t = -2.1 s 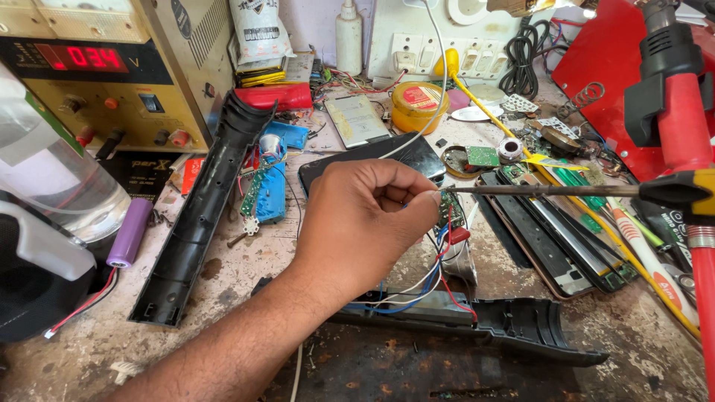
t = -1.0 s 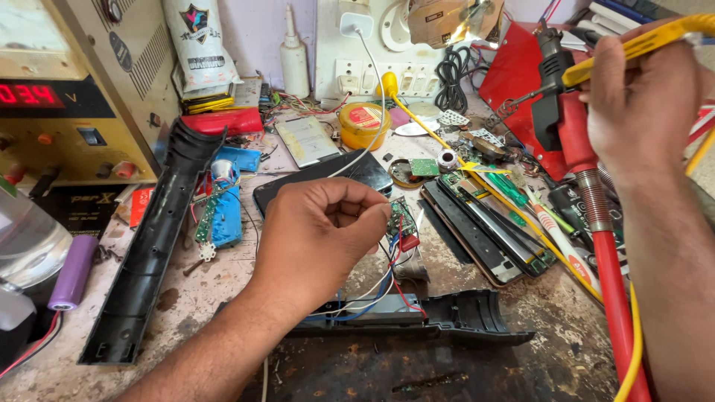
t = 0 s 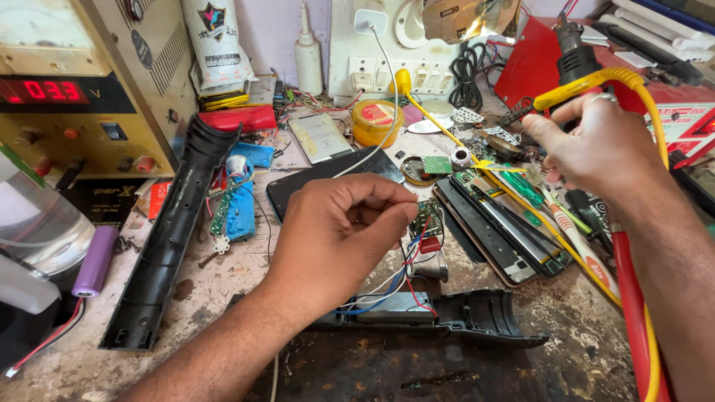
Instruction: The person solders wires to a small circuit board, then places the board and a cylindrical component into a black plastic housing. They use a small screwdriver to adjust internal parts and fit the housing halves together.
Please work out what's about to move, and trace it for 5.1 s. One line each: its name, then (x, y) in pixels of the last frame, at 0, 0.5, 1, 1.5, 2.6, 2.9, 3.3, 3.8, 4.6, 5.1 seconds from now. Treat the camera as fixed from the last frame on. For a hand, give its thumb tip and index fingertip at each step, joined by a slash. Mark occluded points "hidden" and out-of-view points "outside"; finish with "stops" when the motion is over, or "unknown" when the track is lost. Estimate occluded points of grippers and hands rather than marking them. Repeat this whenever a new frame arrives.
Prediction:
small green circuit board with wires: (426, 221) (413, 206) (406, 200) (404, 196) (399, 200) (410, 212) (426, 194) (405, 212) (400, 216) (398, 222)
black flashlight housing half with battery and wiring: (393, 315) (393, 315) (393, 315) (393, 315) (393, 315) (393, 315) (398, 279) (391, 279) stops
silver LED reflector cone: (429, 268) (429, 268) (430, 250) (458, 254) (412, 244) (416, 261) (434, 248) stops
left hand: (408, 214)/(411, 207) (397, 200)/(400, 196) (388, 193)/(389, 190) (389, 190)/(389, 186) (385, 206)/(394, 181) (357, 271)/(353, 229) (338, 281)/(352, 250) (356, 258)/(367, 215) (390, 208)/(397, 196) (389, 213)/(398, 201)
right hand: (524, 128)/(551, 134) (435, 235)/(410, 190) (437, 230)/(413, 173) (436, 221)/(431, 189) (423, 206)/(412, 198) (428, 200)/(417, 196) (443, 185)/(432, 174) (426, 220)/(406, 196) (424, 215)/(408, 201) (419, 219)/(407, 210)

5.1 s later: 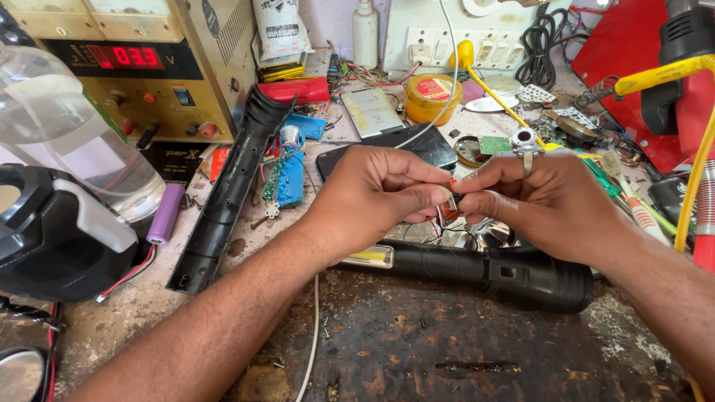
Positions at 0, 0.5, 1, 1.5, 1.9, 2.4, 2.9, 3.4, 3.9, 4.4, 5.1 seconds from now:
small green circuit board with wires: (449, 205) (446, 206) (446, 206) (444, 202) (439, 201) stops
left hand: (440, 196)/(451, 183) (439, 198)/(450, 186) (439, 195)/(447, 184) (436, 190)/(443, 179) (432, 188)/(440, 180) (430, 188)/(439, 180) (430, 186)/(440, 179) (433, 189)/(442, 180) (429, 184)/(440, 170) (426, 179)/(439, 172) (424, 179)/(439, 173)

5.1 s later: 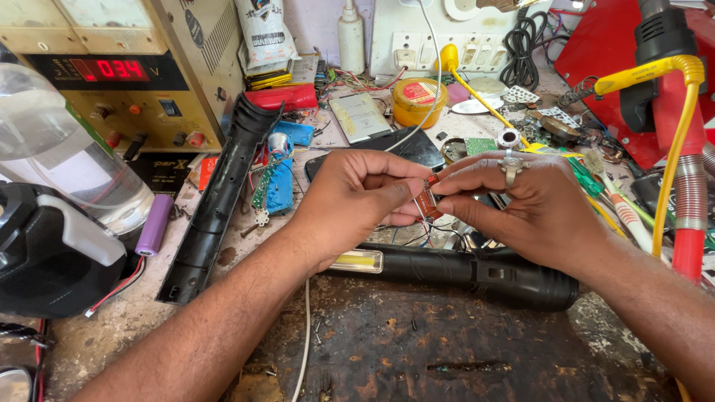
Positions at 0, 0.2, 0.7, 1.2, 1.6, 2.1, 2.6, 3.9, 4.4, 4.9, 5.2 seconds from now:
small green circuit board with wires: (427, 203) (427, 203) (426, 202) (439, 203) (432, 196) (459, 206) (456, 231) (501, 275) (497, 271) (496, 261) (505, 264)
black flashlight housing half with battery and wiring: (425, 266) (425, 266) (425, 266) (425, 266) (419, 269) (425, 269) (404, 287) (422, 275) (428, 279) (424, 274) (423, 281)
silver LED reflector cone: (477, 239) (477, 239) (477, 239) (477, 239) (486, 248) (508, 234) (536, 242) (573, 229) (580, 256) (572, 257) (598, 303)
left hand: (414, 184)/(429, 178) (413, 184)/(428, 178) (413, 183)/(427, 177) (424, 203)/(424, 177) (384, 300)/(369, 255) (379, 300)/(375, 242) (369, 313)/(362, 260) (486, 304)/(495, 256) (465, 323)/(464, 217) (437, 252)/(462, 226) (446, 254)/(464, 239)
right hand: (453, 210)/(443, 193) (452, 209)/(442, 193) (451, 207)/(442, 188) (450, 225)/(430, 201) (445, 237)/(432, 187) (458, 216)/(466, 183) (486, 213)/(490, 215) (528, 202)/(528, 194) (516, 303)/(497, 252) (527, 280)/(502, 248) (535, 271)/(510, 260)

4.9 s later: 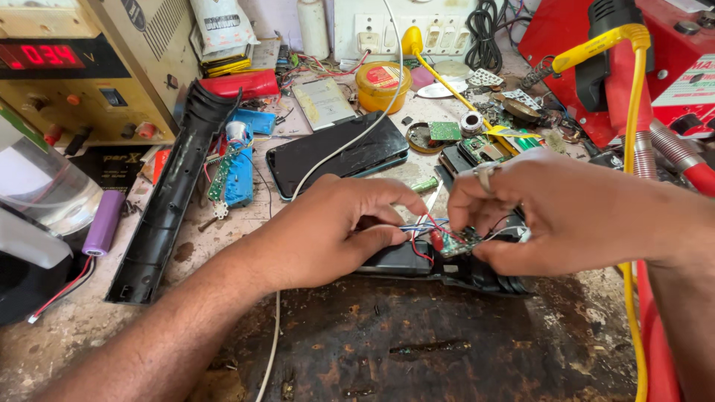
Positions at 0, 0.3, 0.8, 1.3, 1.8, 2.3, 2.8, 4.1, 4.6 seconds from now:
small green circuit board with wires: (458, 242) (466, 245) (470, 253) (464, 244) (461, 242) (464, 228) (472, 244) (451, 283) (459, 296)
black flashlight housing half with battery and wiring: (385, 259) (385, 266) (385, 268) (387, 264) (388, 265) (387, 270) (386, 276) (382, 277) (382, 282)
silver LED reflector cone: (523, 234) (545, 277) (545, 277) (545, 277) (545, 277) (541, 281) (543, 280) (549, 297) (552, 334)
left hand: (400, 237)/(423, 210) (408, 238)/(426, 223) (394, 301)/(402, 232) (394, 298)/(427, 203) (395, 300)/(430, 200) (390, 306)/(435, 230) (394, 308)/(424, 256) (409, 317)/(454, 226) (410, 323)/(434, 257)
right hand: (487, 259)/(464, 230) (493, 250)/(471, 241) (495, 266)/(476, 241) (481, 253)/(461, 232) (478, 238)/(470, 242) (478, 213)/(474, 230) (484, 229)/(489, 240) (491, 308)/(488, 281) (498, 324)/(506, 315)

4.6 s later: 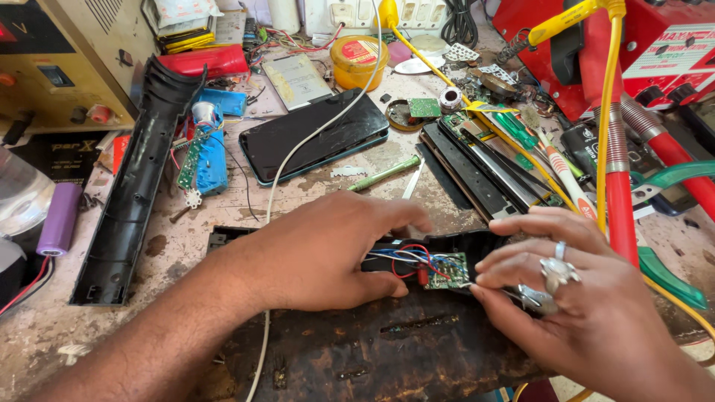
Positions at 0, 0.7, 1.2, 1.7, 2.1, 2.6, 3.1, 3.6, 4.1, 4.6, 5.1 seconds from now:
small green circuit board with wires: (447, 270) (445, 253) (442, 265) (440, 265) (438, 263) (440, 263) (440, 263) (443, 263) (437, 269) stops
black flashlight housing half with battery and wiring: (371, 262) (370, 254) (371, 258) (368, 256) (369, 255) (369, 255) (368, 256) (359, 261) stops
silver LED reflector cone: (536, 299) (521, 298) hidden hidden hidden hidden hidden hidden hidden hidden hidden
left hand: (402, 300)/(423, 234) (409, 298)/(435, 224) (407, 299)/(436, 231) (407, 298)/(435, 238) (407, 296)/(434, 238) (406, 294)/(434, 236) (415, 300)/(436, 236) (433, 271)/(426, 241) (433, 284)/(423, 246) (435, 284)/(427, 249) (435, 284)/(438, 257)
right hand: (485, 294)/(492, 286) (471, 275)/(491, 281) (467, 289)/(470, 278) (471, 292)/(461, 269) (476, 296)/(449, 268) (495, 305)/(445, 270) (500, 317)/(445, 269) (469, 283)/(472, 265) (462, 294)/(464, 276) (461, 297)/(465, 276) (458, 293)/(466, 282)

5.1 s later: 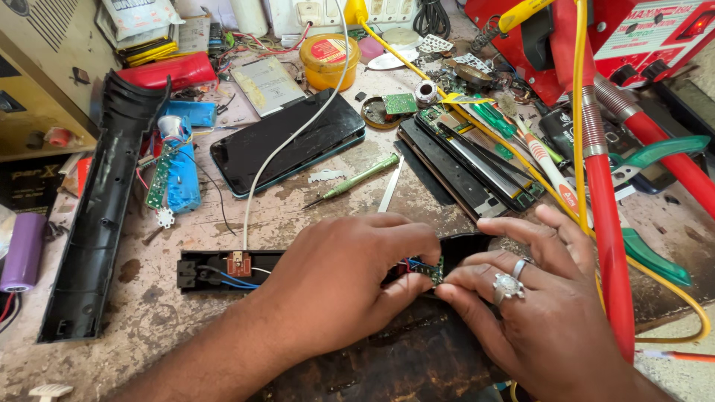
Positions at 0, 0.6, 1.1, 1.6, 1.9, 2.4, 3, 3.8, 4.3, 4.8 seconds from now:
small green circuit board with wires: (427, 271) (426, 272) (426, 271) (428, 274) (423, 269) (360, 216) hidden hidden (365, 184) (381, 224)
black flashlight housing half with battery and wiring: (340, 271) (339, 272) (339, 272) (338, 273) (337, 265) (346, 247) (312, 233) (301, 226) (290, 208) (319, 226)
silver LED reflector cone: hidden hidden hidden hidden hidden (475, 236) (455, 219) (433, 212) (438, 213) (461, 226)
left hand: (424, 286)/(424, 258) (426, 293)/(431, 258) (425, 293)/(423, 259) (423, 294)/(421, 263) (409, 322)/(425, 254) (381, 233)/(386, 219) (352, 192)/(364, 212) (342, 206)/(347, 201) (355, 226)/(360, 169) (359, 262)/(385, 206)
right hand: (448, 291)/(455, 280) (451, 283)/(461, 269) (450, 291)/(458, 277) (452, 296)/(457, 281) (460, 282)/(454, 257) (471, 264)/(493, 207) (411, 260)/(407, 239) (364, 308)/(363, 289) (408, 275)/(405, 255) (405, 268)/(403, 171)

